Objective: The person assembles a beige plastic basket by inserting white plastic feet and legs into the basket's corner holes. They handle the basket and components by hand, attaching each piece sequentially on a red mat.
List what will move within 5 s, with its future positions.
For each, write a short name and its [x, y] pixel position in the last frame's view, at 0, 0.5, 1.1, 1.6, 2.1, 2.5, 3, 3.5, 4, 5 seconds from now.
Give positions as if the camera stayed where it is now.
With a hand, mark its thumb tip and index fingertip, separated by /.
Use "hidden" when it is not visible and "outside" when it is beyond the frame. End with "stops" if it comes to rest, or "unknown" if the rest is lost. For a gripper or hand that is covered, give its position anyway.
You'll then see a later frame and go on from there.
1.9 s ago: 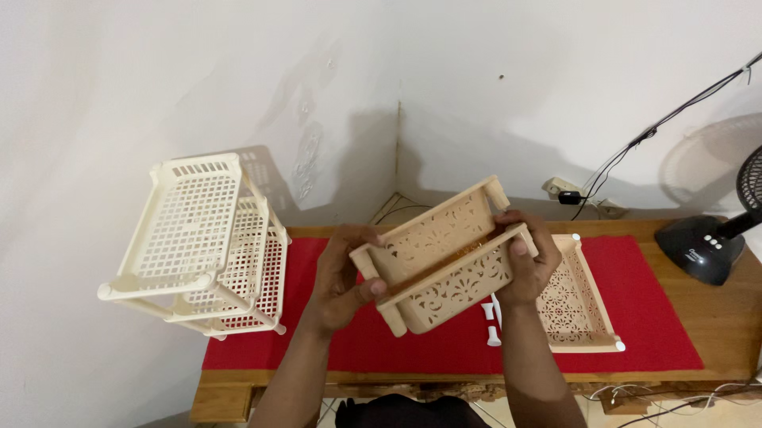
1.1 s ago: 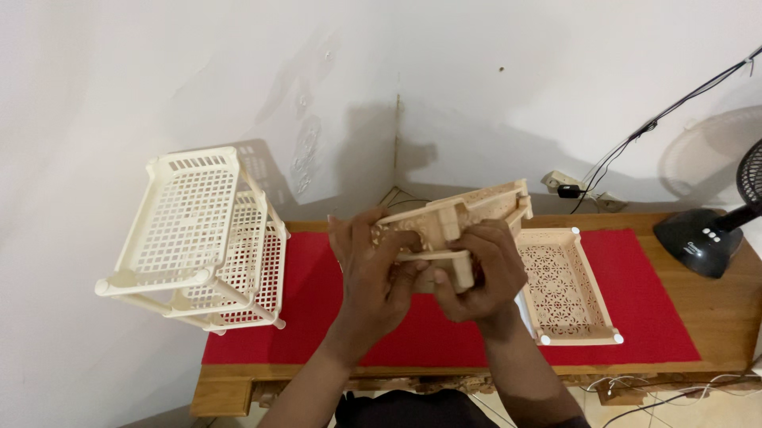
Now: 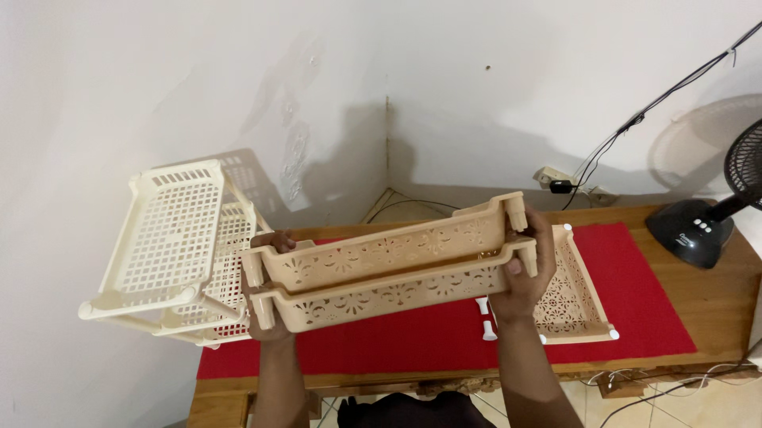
beige perforated plastic basket: [387, 248] [404, 251] [376, 208] [332, 205] [384, 240] [373, 239] [376, 241] [389, 168] [384, 170] [400, 148]
beige perforated plastic basket: [393, 294] [418, 300] [394, 252] [402, 212] [391, 220] [390, 204] [392, 201] [428, 168] [412, 171] [458, 144]
left hand: [277, 282]/[277, 245] [262, 299]/[279, 275] [279, 302]/[271, 246] [348, 247]/[336, 203] [343, 202]/[344, 188] [315, 211]/[319, 178] [322, 195]/[323, 189] [438, 245]/[413, 206] [416, 238]/[409, 219] [412, 250]/[411, 233]
right hand: [517, 258]/[521, 207] [540, 285]/[546, 220] [506, 245]/[508, 188] [469, 205]/[451, 220] [449, 229]/[433, 256] [459, 225]/[441, 242] [467, 216]/[448, 232] [443, 228]/[421, 234] [438, 225]/[413, 232] [432, 229]/[415, 230]

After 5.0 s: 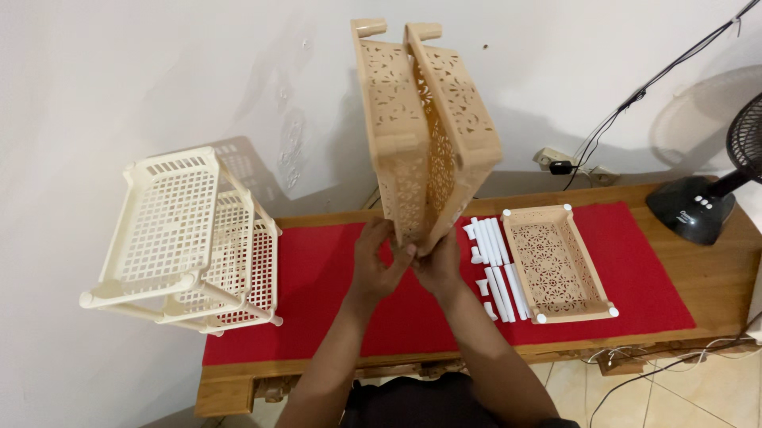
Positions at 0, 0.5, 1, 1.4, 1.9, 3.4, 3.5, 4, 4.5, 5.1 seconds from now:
beige perforated plastic basket: [395, 137] [386, 180] [356, 197] [377, 189] [360, 200] [336, 171] [347, 176] [367, 205] [368, 263] [362, 272]
beige perforated plastic basket: [455, 131] [460, 173] [424, 190] [436, 180] [415, 191] [506, 174] [492, 182] [499, 209] [469, 248] [418, 254]
left hand: [410, 240]/[408, 222] [375, 186]/[368, 171] [365, 187]/[365, 178] [369, 191]/[362, 186] [362, 196]/[362, 194] [325, 241]/[315, 217] [326, 244]/[321, 225] [340, 265]/[338, 253] [343, 310]/[340, 298] [358, 306]/[339, 307]
right hand: [430, 218]/[413, 220] [429, 241]/[408, 230] [410, 263]/[412, 236] [408, 268]/[403, 249] [412, 255]/[406, 253] [493, 254]/[480, 245] [493, 256]/[489, 245] [506, 266]/[514, 254] [491, 291]/[491, 283] [447, 292]/[445, 286]

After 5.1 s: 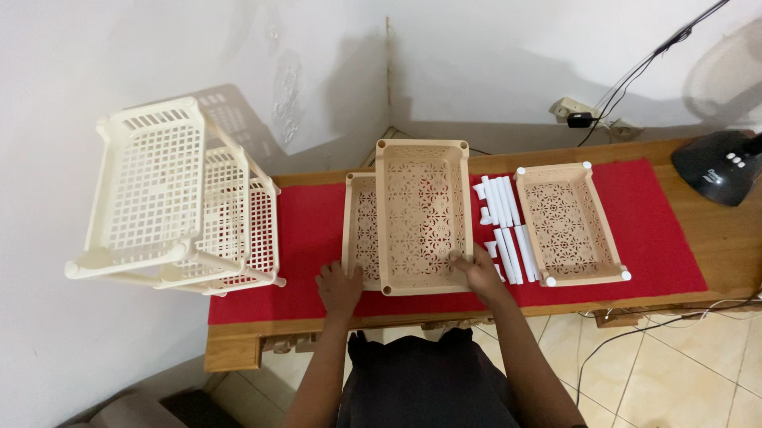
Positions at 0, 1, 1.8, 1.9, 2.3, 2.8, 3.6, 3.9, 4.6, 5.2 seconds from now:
beige perforated plastic basket: [363, 232] [382, 230] [382, 230] [382, 230] [382, 230] [382, 230] [382, 230] [384, 232] [389, 173] [390, 185]
beige perforated plastic basket: [424, 216] [467, 217] [565, 220] [562, 222] [559, 220] [556, 215] [580, 226] stops
left hand: [359, 266]/[340, 267] [423, 249]/[424, 227] [538, 262]/[536, 230] [538, 261]/[538, 228] [530, 260]/[518, 226] [514, 260]/[504, 231] [372, 248]/[368, 230] [349, 260]/[336, 234] [348, 217]/[335, 189] [322, 212]/[340, 207]
right hand: [452, 256]/[450, 249] [506, 247]/[512, 233] [603, 244]/[610, 239] [600, 245]/[606, 240] [595, 242]/[604, 239] [597, 234]/[604, 224] [432, 230]/[435, 220] [414, 246]/[422, 234] [438, 199]/[442, 178] [461, 199]/[439, 197]

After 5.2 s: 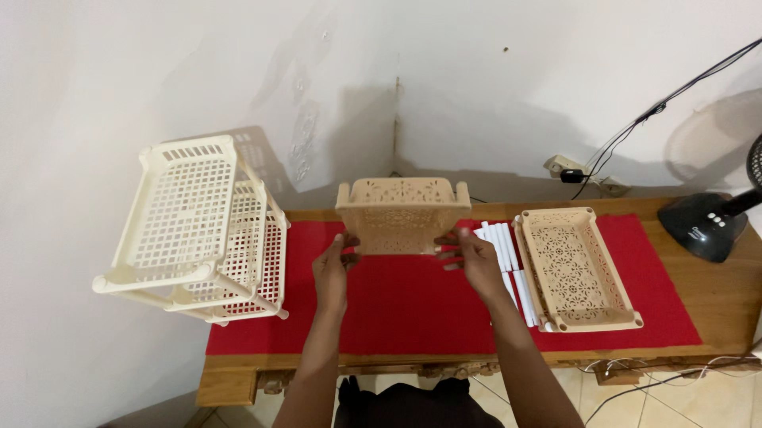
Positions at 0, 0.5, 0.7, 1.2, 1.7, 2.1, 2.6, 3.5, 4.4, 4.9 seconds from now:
beige perforated plastic basket: [402, 216] [408, 247] [406, 244] [403, 252] [394, 265] [394, 263] [396, 260] stops
white plastic foot: [496, 297] [496, 297] [496, 297] [496, 297] [496, 297] [496, 297] [496, 297] [501, 302] [457, 276] [424, 271]
left hand: [338, 240]/[353, 237] [360, 245]/[350, 223] [360, 246]/[348, 223] [377, 262]/[355, 235] [378, 276]/[361, 255] [395, 287]/[363, 258] [395, 283]/[370, 257] [494, 322]/[502, 302] [454, 279]/[452, 273] [423, 276]/[420, 267]
right hand: [467, 231]/[445, 230] [453, 240]/[450, 217] [453, 243]/[462, 217] [443, 249]/[445, 243] [415, 286]/[424, 263] [411, 290]/[426, 258] [412, 290]/[428, 262] [498, 325]/[506, 310] [459, 294]/[464, 270] [427, 277]/[427, 262]

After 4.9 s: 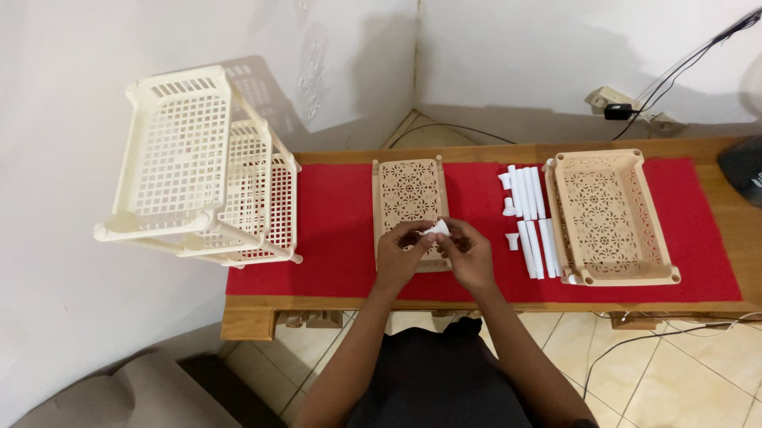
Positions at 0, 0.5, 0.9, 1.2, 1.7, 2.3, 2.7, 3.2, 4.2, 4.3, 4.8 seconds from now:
white plastic foot: [437, 229] [441, 227] [448, 225] [447, 226] [451, 255] [448, 261] [446, 260] [449, 262] hidden hidden [450, 264]
left hand: [435, 235]/[432, 225] [444, 235]/[438, 223] [450, 237]/[442, 222] [446, 238]/[439, 225] [427, 253]/[436, 234] [445, 260]/[442, 256] [442, 256]/[437, 256] [446, 258]/[438, 256] [479, 250]/[476, 244] [492, 250]/[493, 236] [503, 240]/[508, 230]
right hand: [439, 236]/[440, 220] [451, 230]/[437, 229] [448, 234]/[450, 213] [447, 236]/[447, 214] [452, 263]/[450, 248] [450, 272]/[448, 254] [444, 267]/[450, 256] [444, 269]/[453, 257] [507, 240]/[516, 230] [508, 241]/[516, 231] [509, 255]/[506, 241]

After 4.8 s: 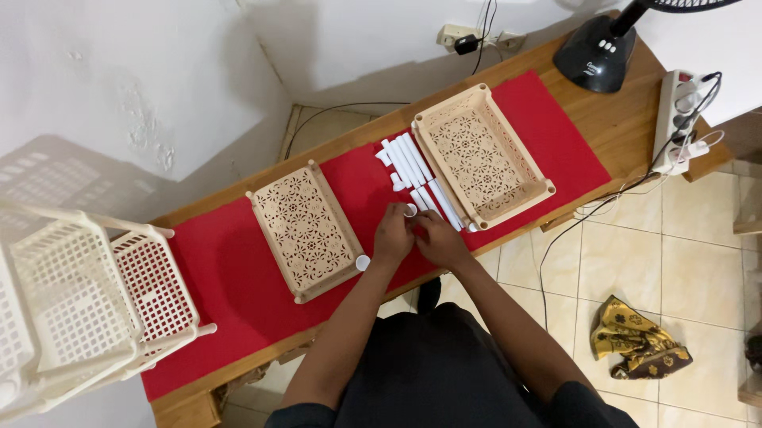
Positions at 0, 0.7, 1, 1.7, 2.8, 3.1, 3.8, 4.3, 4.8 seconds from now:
white plastic foot: [410, 210] [314, 208] [273, 255] [312, 245] [297, 300] stops
left hand: [409, 221]/[409, 211] [321, 219]/[310, 214] [277, 260]/[265, 245] [314, 259]/[307, 256] [284, 298]/[282, 295] [288, 298]/[288, 295] [292, 298]/[291, 296] [305, 306]/[290, 301] [306, 303]/[296, 297]
right hand: [417, 235]/[411, 222] [333, 221]/[328, 203] [285, 268]/[275, 244] [330, 232]/[327, 250] [295, 293]/[301, 291] [299, 292]/[303, 288] [297, 299]/[302, 291] [320, 279]/[317, 272] [366, 271]/[376, 260]

